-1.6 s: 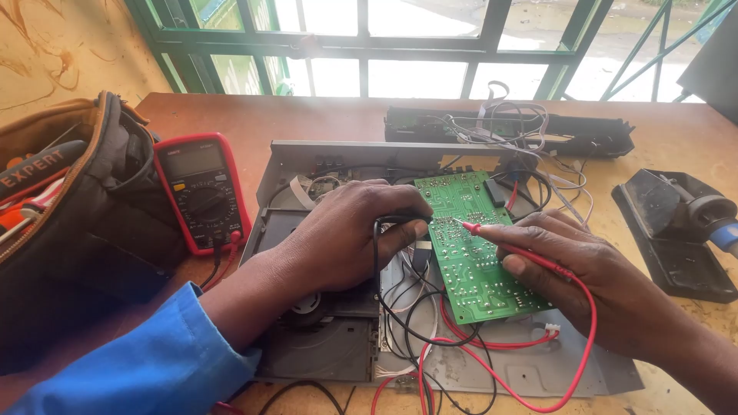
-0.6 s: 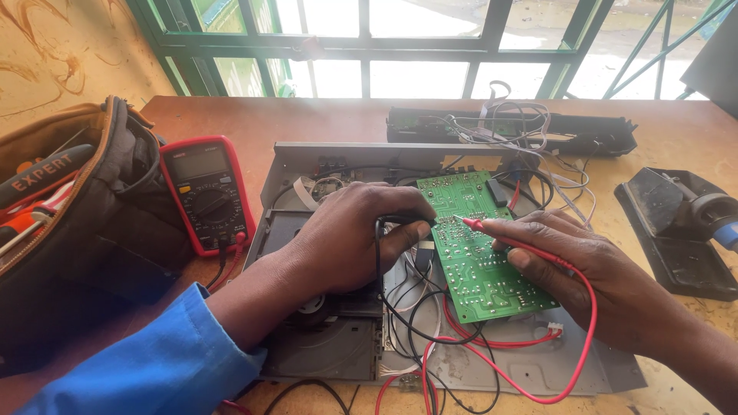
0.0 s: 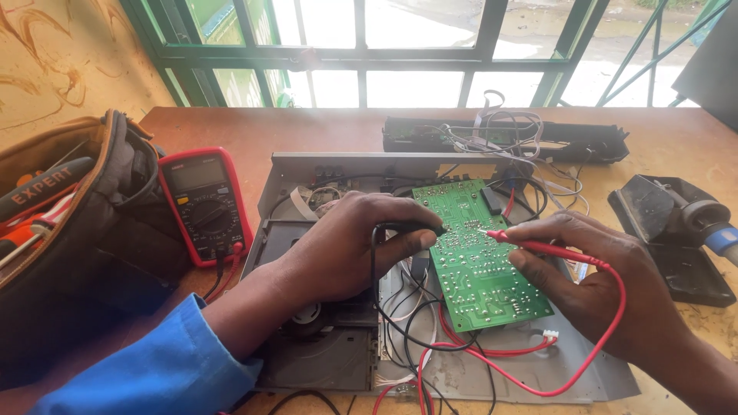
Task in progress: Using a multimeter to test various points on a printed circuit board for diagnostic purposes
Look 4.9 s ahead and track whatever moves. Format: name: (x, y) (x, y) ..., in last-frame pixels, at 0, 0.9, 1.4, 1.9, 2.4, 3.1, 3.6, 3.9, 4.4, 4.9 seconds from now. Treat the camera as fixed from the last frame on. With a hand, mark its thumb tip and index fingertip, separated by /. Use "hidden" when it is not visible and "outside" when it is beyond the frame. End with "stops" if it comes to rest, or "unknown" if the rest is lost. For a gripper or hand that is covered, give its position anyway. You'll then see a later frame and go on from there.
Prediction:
red multimeter probe: (542, 248) (531, 253) (530, 254) (552, 230) (496, 199) (525, 223) stops
black multimeter probe: (408, 226) (426, 239) (425, 240) (405, 223) (398, 229) (399, 235) stops
left hand: (435, 239)/(441, 235) (438, 254)/(455, 226) (439, 254)/(456, 228) (426, 231)/(449, 217) (413, 241)/(426, 236) (427, 245)/(423, 248) (432, 247)/(434, 243) stops
right hand: (512, 260)/(505, 242) (511, 263)/(500, 241) (511, 267)/(498, 243) (522, 236)/(529, 229) (457, 214)/(452, 205) (477, 234)/(475, 233) (472, 236)/(472, 242) stops

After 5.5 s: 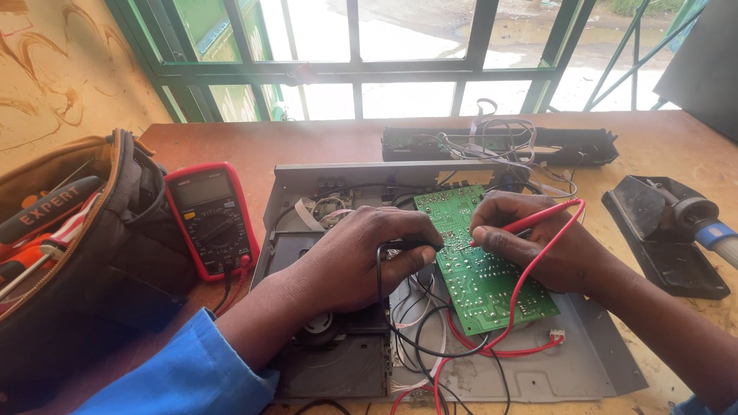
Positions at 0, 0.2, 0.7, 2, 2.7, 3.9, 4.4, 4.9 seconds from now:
right hand: (476, 234)/(476, 241) (476, 233)/(475, 238) (478, 235)/(478, 245) (474, 236)/(476, 242) (466, 248)/(472, 248) (468, 242)/(477, 245) stops

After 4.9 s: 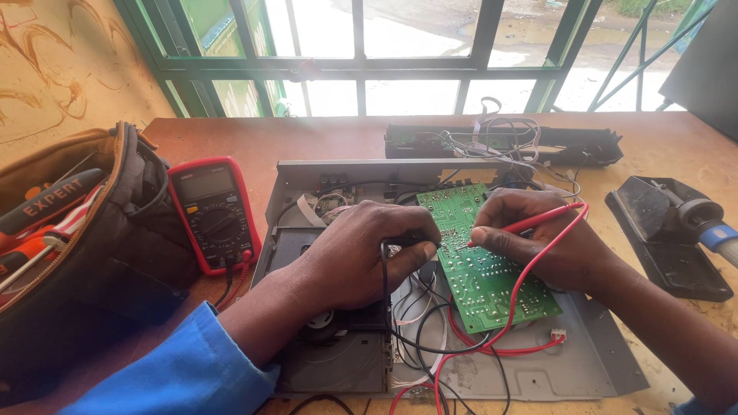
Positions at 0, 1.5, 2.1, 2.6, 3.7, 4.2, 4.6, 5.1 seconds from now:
red multimeter probe: (521, 225) (547, 252) (545, 255) (547, 253) (543, 248) (542, 250) (557, 246) (549, 259)
black multimeter probe: (408, 240) (419, 249) (419, 250) (418, 251) (423, 253) (426, 256) (424, 255) (424, 249)
left hand: (433, 249)/(430, 253) (445, 261)/(450, 248) (445, 264)/(450, 251) (445, 264)/(450, 250) (448, 267)/(455, 251) (450, 270)/(457, 254) (450, 271)/(457, 253) (448, 261)/(456, 249)
right hand: (473, 237)/(481, 240) (508, 256)/(510, 257) (508, 259)/(510, 260) (509, 257)/(511, 254) (510, 248)/(502, 236) (509, 251)/(502, 239) (525, 247)/(522, 247) (510, 264)/(505, 260)

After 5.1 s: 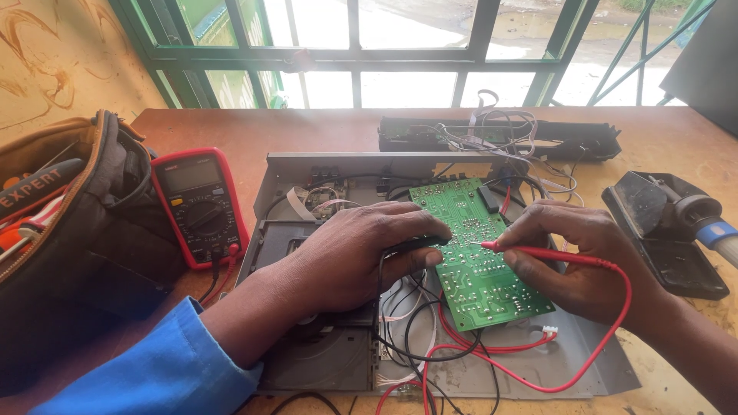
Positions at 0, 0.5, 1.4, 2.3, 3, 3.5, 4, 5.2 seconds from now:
red multimeter probe: (544, 254) (543, 254) (561, 249) (556, 260) (557, 258) (558, 254) (553, 235) (554, 248)
black multimeter probe: (415, 243) (414, 244) (415, 243) (430, 245) (430, 246) (429, 246) (423, 242) (413, 232)
left hand: (439, 255)/(448, 243) (438, 254)/(446, 241) (438, 257)/(445, 241) (447, 260)/(464, 239) (448, 259)/(467, 240) (448, 260)/(467, 240) (444, 254)/(454, 238) (433, 240)/(437, 231)
right hand: (504, 258)/(500, 254) (505, 258)/(499, 255) (524, 247)/(520, 247) (517, 256)/(515, 259) (518, 254)/(513, 258) (519, 251)/(518, 254) (522, 235)/(515, 230) (526, 244)/(522, 248)

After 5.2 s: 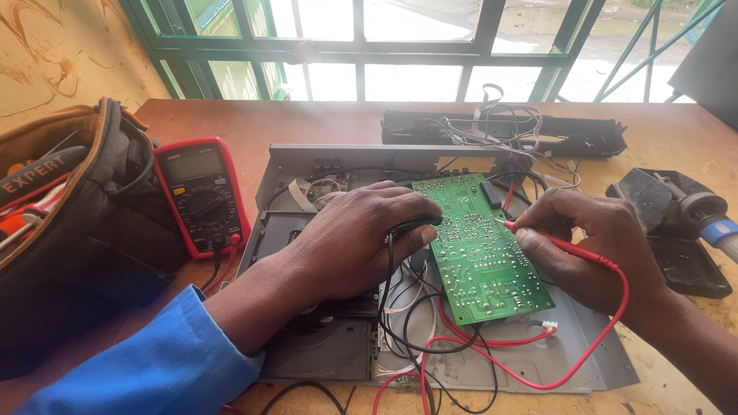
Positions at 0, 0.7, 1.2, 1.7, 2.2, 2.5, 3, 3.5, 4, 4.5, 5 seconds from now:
red multimeter probe: (557, 243) (563, 247) (518, 236) (518, 244) (519, 244) (520, 244) (519, 244) (520, 242) (547, 219) (550, 230) (542, 244)
left hand: (435, 232)/(438, 224) (422, 225)/(426, 220) (418, 228)/(419, 227) (418, 228)/(419, 230) (421, 229)/(422, 231) (422, 230)/(421, 232) (423, 230)/(419, 231) stops
right hand: (528, 238)/(524, 242) (531, 242)/(528, 249) (494, 248)/(478, 227) (495, 255)/(470, 230) (496, 254)/(470, 230) (494, 255)/(471, 231) (495, 255)/(472, 233) (495, 255)/(471, 230) (508, 227)/(502, 214) (519, 226)/(510, 223) (510, 239)/(514, 244)

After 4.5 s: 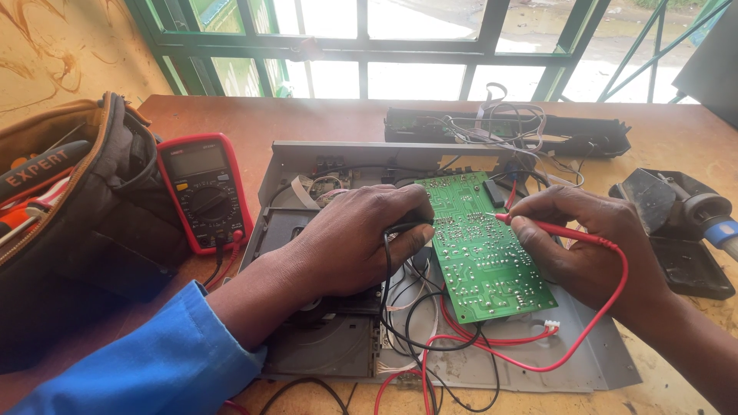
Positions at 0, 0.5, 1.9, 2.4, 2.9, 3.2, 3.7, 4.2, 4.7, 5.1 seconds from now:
red multimeter probe: (552, 229) (544, 244) (541, 247) (542, 247) (550, 244) (546, 244) stops
black multimeter probe: (406, 226) (406, 226) (425, 233) (424, 236) (425, 238) (423, 238) (423, 238) (422, 231) stops
left hand: (429, 233)/(419, 226) (429, 232)/(419, 225) (448, 243)/(462, 229) (449, 249)/(462, 234) (448, 252)/(461, 236) (445, 251)/(460, 237) (443, 254)/(458, 238) (443, 245)/(458, 229) (446, 250)/(455, 233) (443, 244)/(452, 222)
right hand: (521, 226)/(513, 222) (512, 238)/(517, 243) (507, 241)/(514, 242) (508, 241)/(515, 246) (515, 238)/(510, 240) (512, 241)/(512, 244) (509, 244)/(514, 248) stops

